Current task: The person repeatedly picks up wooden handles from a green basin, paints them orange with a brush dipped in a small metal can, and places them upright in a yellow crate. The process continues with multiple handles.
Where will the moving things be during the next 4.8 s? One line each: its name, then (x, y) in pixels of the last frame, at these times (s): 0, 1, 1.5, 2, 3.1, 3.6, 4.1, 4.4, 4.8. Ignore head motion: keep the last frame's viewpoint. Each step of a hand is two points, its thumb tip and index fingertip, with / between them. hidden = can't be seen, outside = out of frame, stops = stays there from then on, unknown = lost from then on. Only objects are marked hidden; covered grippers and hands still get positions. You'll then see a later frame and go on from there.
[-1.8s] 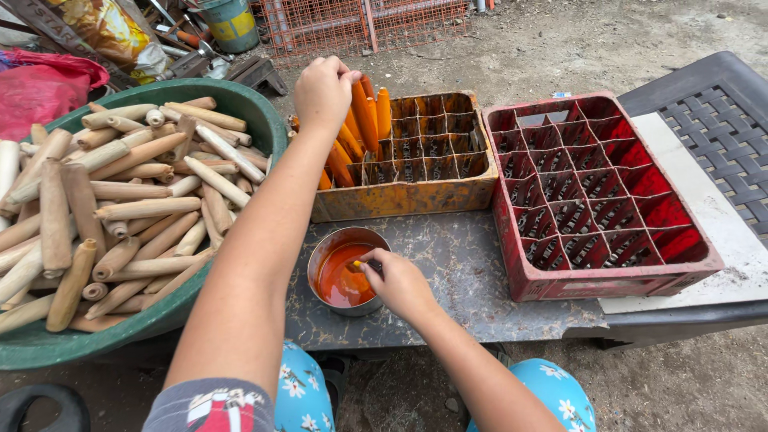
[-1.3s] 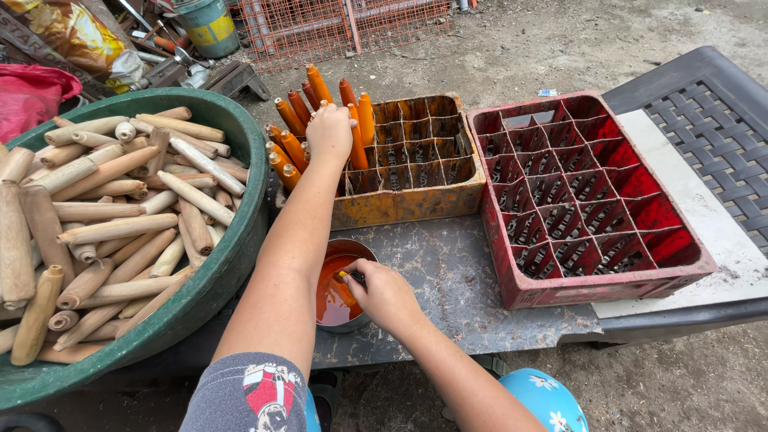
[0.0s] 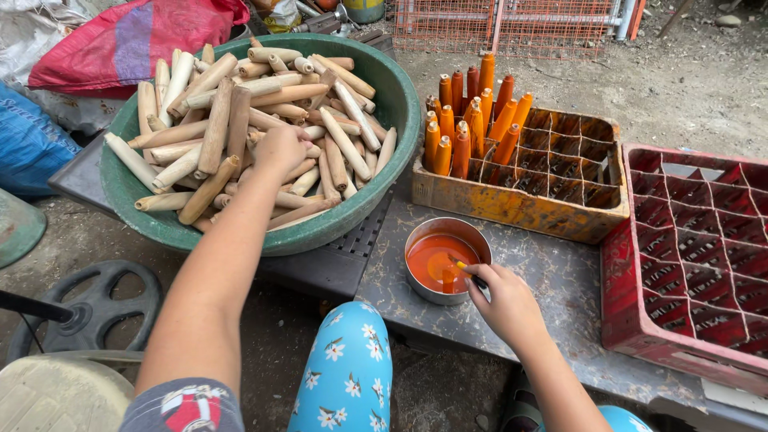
yellow-handled paintbrush: (463, 266) (463, 260) (477, 265) (478, 250) (493, 236) (483, 255) (481, 253) (479, 244) (485, 244)
tapered wooden handle: hidden (312, 151) (378, 213) (433, 230) stops
left hand: (310, 146)/(309, 142) (307, 158)/(318, 160) (375, 172)/(399, 161) (431, 191)/(438, 187) (416, 204)/(416, 192) (422, 209)/(424, 197) (420, 208)/(422, 195) (420, 208)/(423, 196) (424, 206)/(428, 198)
right hand: (468, 282)/(468, 270) (467, 278)/(470, 264) (479, 275)/(483, 265) (483, 258)/(486, 248) (535, 239)/(518, 240) (501, 247)/(502, 251) (489, 249)/(495, 250) (490, 249)/(492, 245) (510, 239)/(506, 242)

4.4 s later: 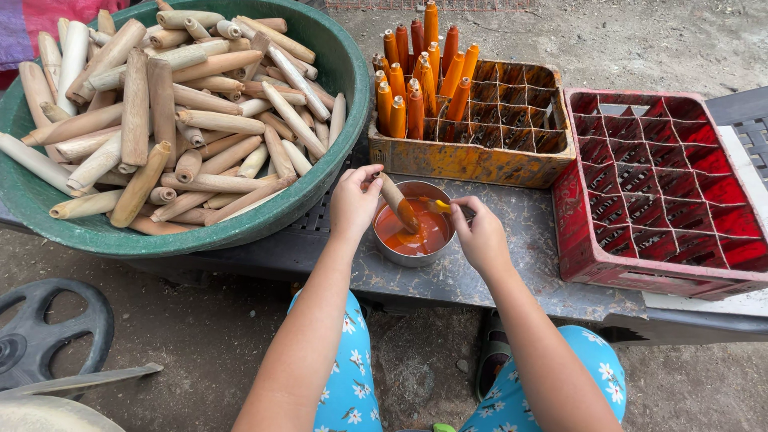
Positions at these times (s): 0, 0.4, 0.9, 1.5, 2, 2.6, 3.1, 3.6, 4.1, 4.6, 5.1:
yellow-handled paintbrush: (442, 208) (446, 207) (453, 211) (436, 222) (446, 215) (437, 223) (456, 193) (447, 226) (437, 222) (450, 205) (449, 212)
right hand: (452, 210)/(453, 207) (470, 198)/(466, 202) (485, 200)/(474, 204) (444, 217)/(450, 219) (462, 207)/(461, 211) (440, 219)/(448, 218) (494, 191)/(481, 194) (461, 217)/(464, 219) (446, 219)/(450, 218) (481, 195)/(473, 199) (458, 212)/(463, 211)

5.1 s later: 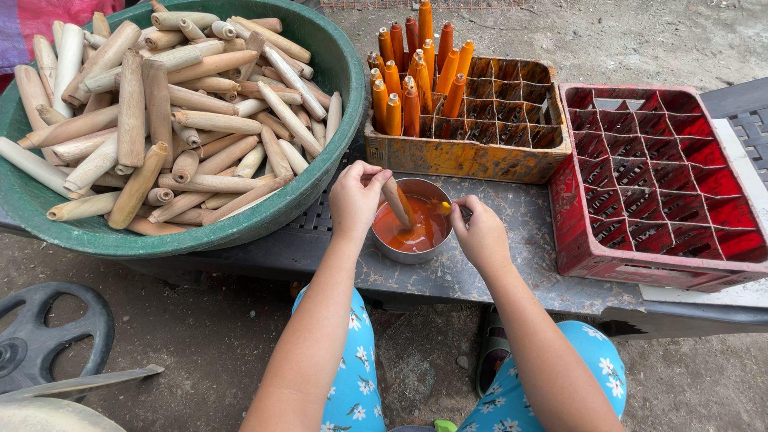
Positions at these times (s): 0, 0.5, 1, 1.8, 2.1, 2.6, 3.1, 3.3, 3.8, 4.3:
right hand: (453, 209)/(458, 208) (475, 189)/(467, 191) (471, 198)/(461, 200) (453, 208)/(458, 210) (458, 201)/(455, 205) (468, 198)/(460, 201) (450, 211)/(456, 211) (452, 206)/(452, 207) (465, 197)/(461, 200) (464, 198)/(459, 198)

